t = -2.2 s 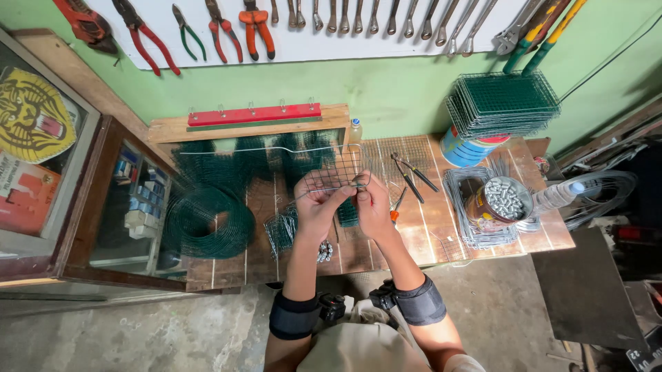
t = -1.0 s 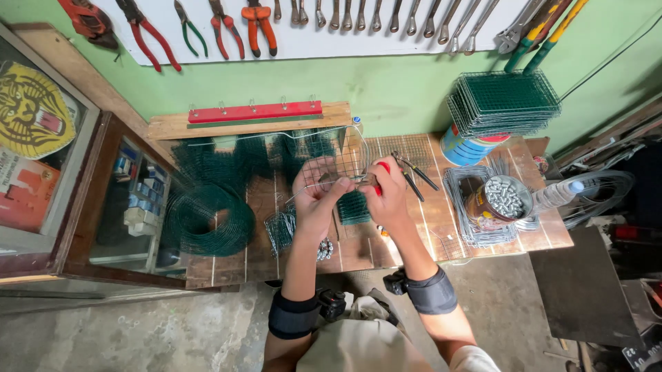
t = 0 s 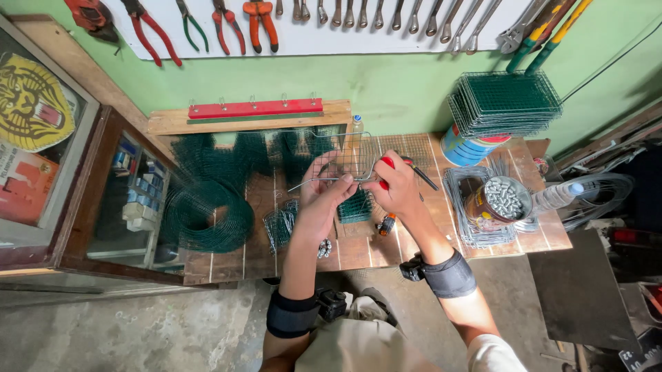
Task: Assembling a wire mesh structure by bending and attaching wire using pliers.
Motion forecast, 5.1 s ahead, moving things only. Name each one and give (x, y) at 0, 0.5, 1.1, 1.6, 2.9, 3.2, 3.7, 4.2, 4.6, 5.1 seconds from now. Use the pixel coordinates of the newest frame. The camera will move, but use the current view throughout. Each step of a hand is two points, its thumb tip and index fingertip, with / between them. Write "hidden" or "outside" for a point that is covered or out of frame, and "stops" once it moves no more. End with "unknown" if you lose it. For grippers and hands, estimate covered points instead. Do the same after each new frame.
small wire mesh panel with bent wire frame: (345, 158) (367, 158) (411, 174) (425, 140) (406, 144) (410, 144) (409, 158) (396, 151) (396, 152) (404, 161)
small red-handled pliers: (381, 174) (411, 174) (444, 179) (451, 178) (455, 174) (458, 170) (458, 173) (442, 179) (438, 180) (451, 176)
left hand: (348, 177)/(339, 153) (360, 167)/(343, 140) (395, 168)/(400, 168) (419, 161)/(368, 136) (424, 163)/(412, 151) (429, 164)/(421, 153) (429, 167)/(428, 159) (419, 159)/(416, 153) (422, 160)/(417, 153) (428, 164)/(430, 159)
right hand: (359, 188)/(379, 178) (395, 167)/(393, 164) (435, 167)/(427, 167) (457, 155)/(447, 162) (436, 171)/(435, 166) (439, 168)/(438, 161) (443, 163)/(447, 164) (429, 169)/(426, 179) (435, 165)/(426, 185) (439, 166)/(435, 186)

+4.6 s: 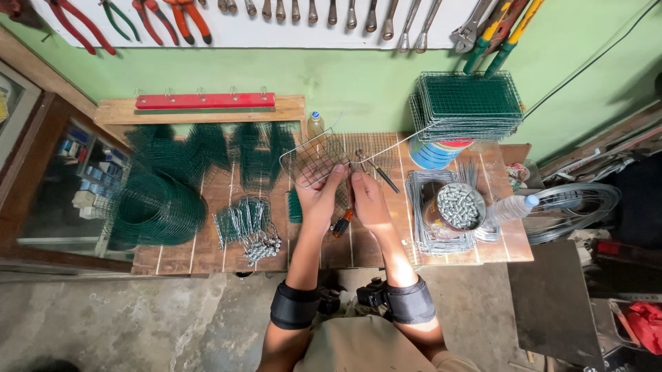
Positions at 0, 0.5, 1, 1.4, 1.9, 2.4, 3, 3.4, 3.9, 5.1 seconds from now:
small wire mesh panel with bent wire frame: (316, 158) (321, 168) (336, 171) (335, 161) (324, 170) (320, 168) (325, 164) (320, 165) (328, 178) (343, 180)
small red-handled pliers: (362, 188) (373, 185) (385, 181) (384, 184) hidden hidden (381, 193) (375, 195) (379, 195) (383, 195)
left hand: (339, 168)/(336, 160) (343, 172)/(344, 167) (352, 181)/(352, 165) (356, 181)/(352, 164) (352, 181)/(347, 167) (346, 180)/(341, 165) (346, 184)/(339, 165) (339, 184)/(332, 173) (343, 191)/(335, 179) (350, 193)/(345, 175)
right hand: (357, 173)/(351, 193) (361, 173)/(359, 194) (370, 190)/(377, 175) (373, 184)/(379, 180) (367, 184)/(362, 176) (361, 181)/(359, 197) (356, 196)/(372, 181) (354, 201)/(364, 182) (361, 202)/(369, 185) (361, 204)/(373, 185)

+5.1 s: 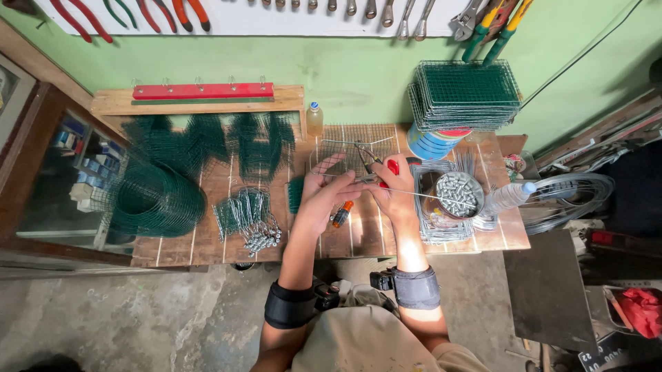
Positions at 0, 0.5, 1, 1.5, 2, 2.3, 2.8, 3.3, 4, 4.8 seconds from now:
small wire mesh panel with bent wire frame: (342, 161) (344, 162) (345, 157) (323, 148) (330, 157) (315, 124) (289, 108) (275, 119) (279, 131) (272, 126)
small red-handled pliers: (383, 176) (384, 175) (383, 178) (368, 184) (372, 168) (350, 162) hidden hidden (292, 162) (284, 169)
left hand: (350, 173)/(345, 157) (353, 173)/(348, 155) (355, 176)/(344, 149) (343, 168)/(332, 145) (309, 160)/(293, 131) (293, 153)/(292, 142) (277, 142)/(271, 122) (259, 146)/(256, 135) (252, 164)/(255, 141) (256, 161)/(251, 138)
right hand: (361, 185)/(373, 166) (360, 185)/(377, 167) (361, 181)/(380, 181) (346, 186)/(353, 172) (370, 146)/(368, 154) (349, 138)/(349, 147) (295, 148)/(300, 163) (279, 151)/(278, 172) (276, 170)/(287, 156) (267, 163)/(284, 171)

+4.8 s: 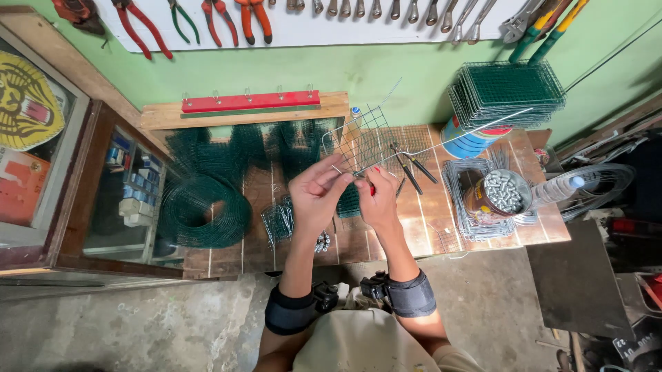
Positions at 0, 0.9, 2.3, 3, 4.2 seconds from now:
small wire mesh panel with bent wire frame: (359, 142) (362, 148) (341, 143) (328, 152) (333, 142)
small red-handled pliers: (369, 183) (362, 181) (369, 180) (362, 180) (346, 185)
left hand: (346, 177)/(338, 154) (342, 173)/(338, 158) (345, 174)/(340, 148) (332, 173)/(329, 154) (336, 167)/(334, 149)
right hand: (355, 179)/(367, 185) (352, 176)/(361, 185) (374, 162)/(367, 164) (360, 167)/(354, 169) (351, 168)/(346, 190)

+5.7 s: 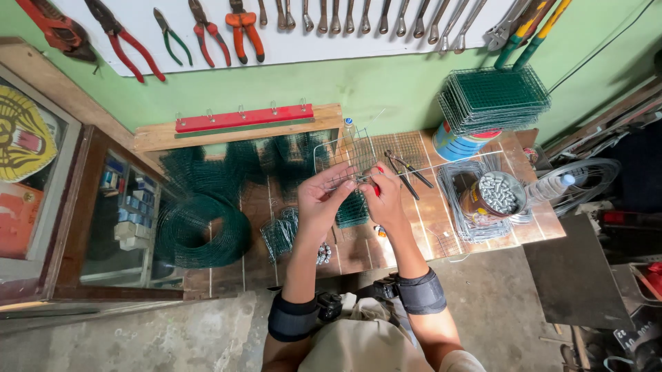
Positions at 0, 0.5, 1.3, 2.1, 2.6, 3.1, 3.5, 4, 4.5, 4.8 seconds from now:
small wire mesh panel with bent wire frame: (345, 156) (334, 159) (336, 177) (334, 171) (336, 165) (358, 156) (397, 177) (413, 163) (430, 164) (429, 169)
small red-handled pliers: (372, 181) (361, 195) (357, 183) (360, 198) (363, 196) (396, 186) (431, 173) (446, 183) (461, 190) (459, 193)
left hand: (351, 184)/(347, 164) (339, 185)/(335, 169) (326, 197)/(330, 180) (340, 195)/(336, 175) (340, 190)/(336, 173) (364, 178)/(357, 163) (389, 179)/(385, 155) (410, 181)/(402, 164) (425, 193)/(417, 167) (423, 189)/(415, 173)
right hand: (356, 186)/(369, 185) (349, 189)/(358, 197) (339, 205)/(352, 184) (346, 196)/(359, 202) (351, 194)/(357, 186) (383, 181)/(385, 170) (418, 165)/(419, 170) (445, 170)/(437, 167) (447, 176)/(447, 188) (447, 181)/(445, 189)

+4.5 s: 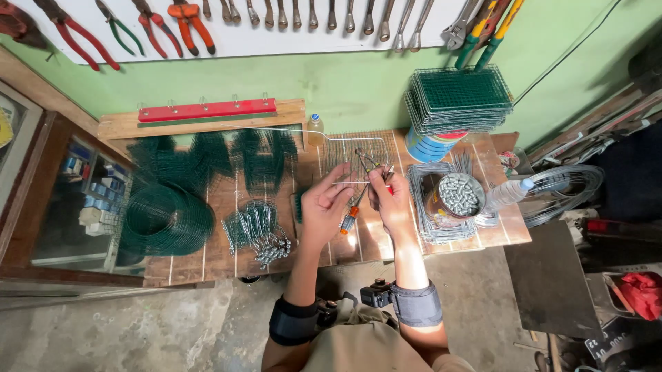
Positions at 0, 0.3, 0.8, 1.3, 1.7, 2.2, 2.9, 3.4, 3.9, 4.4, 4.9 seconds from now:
small wire mesh panel with bent wire frame: (355, 161) (354, 167) (359, 172) (355, 167) (359, 168) (360, 179) (379, 186) (380, 184) (378, 173) (372, 175) (370, 202)
small red-handled pliers: (387, 188) (384, 191) (393, 194) (371, 214) (370, 213) (381, 209) (398, 203) (396, 208) (385, 206) (394, 204) (398, 210)
left hand: (350, 191)/(342, 164) (348, 187)/(341, 170) (350, 198)/(353, 181) (351, 193)/(347, 175) (358, 196)/(355, 179) (358, 194)/(359, 186) (371, 210)/(368, 187) (380, 210)/(375, 188) (375, 202)/(371, 186) (364, 201)/(358, 181) (365, 213)/(368, 196)
right hand: (373, 174)/(374, 186) (371, 179)/(370, 187) (380, 182)/(380, 192) (369, 197)/(362, 210) (371, 198)/(365, 212) (370, 192)/(366, 213) (387, 211)/(390, 198) (385, 208)/(388, 209) (384, 201)/(378, 209) (379, 208)/(381, 194) (381, 222)/(387, 202)

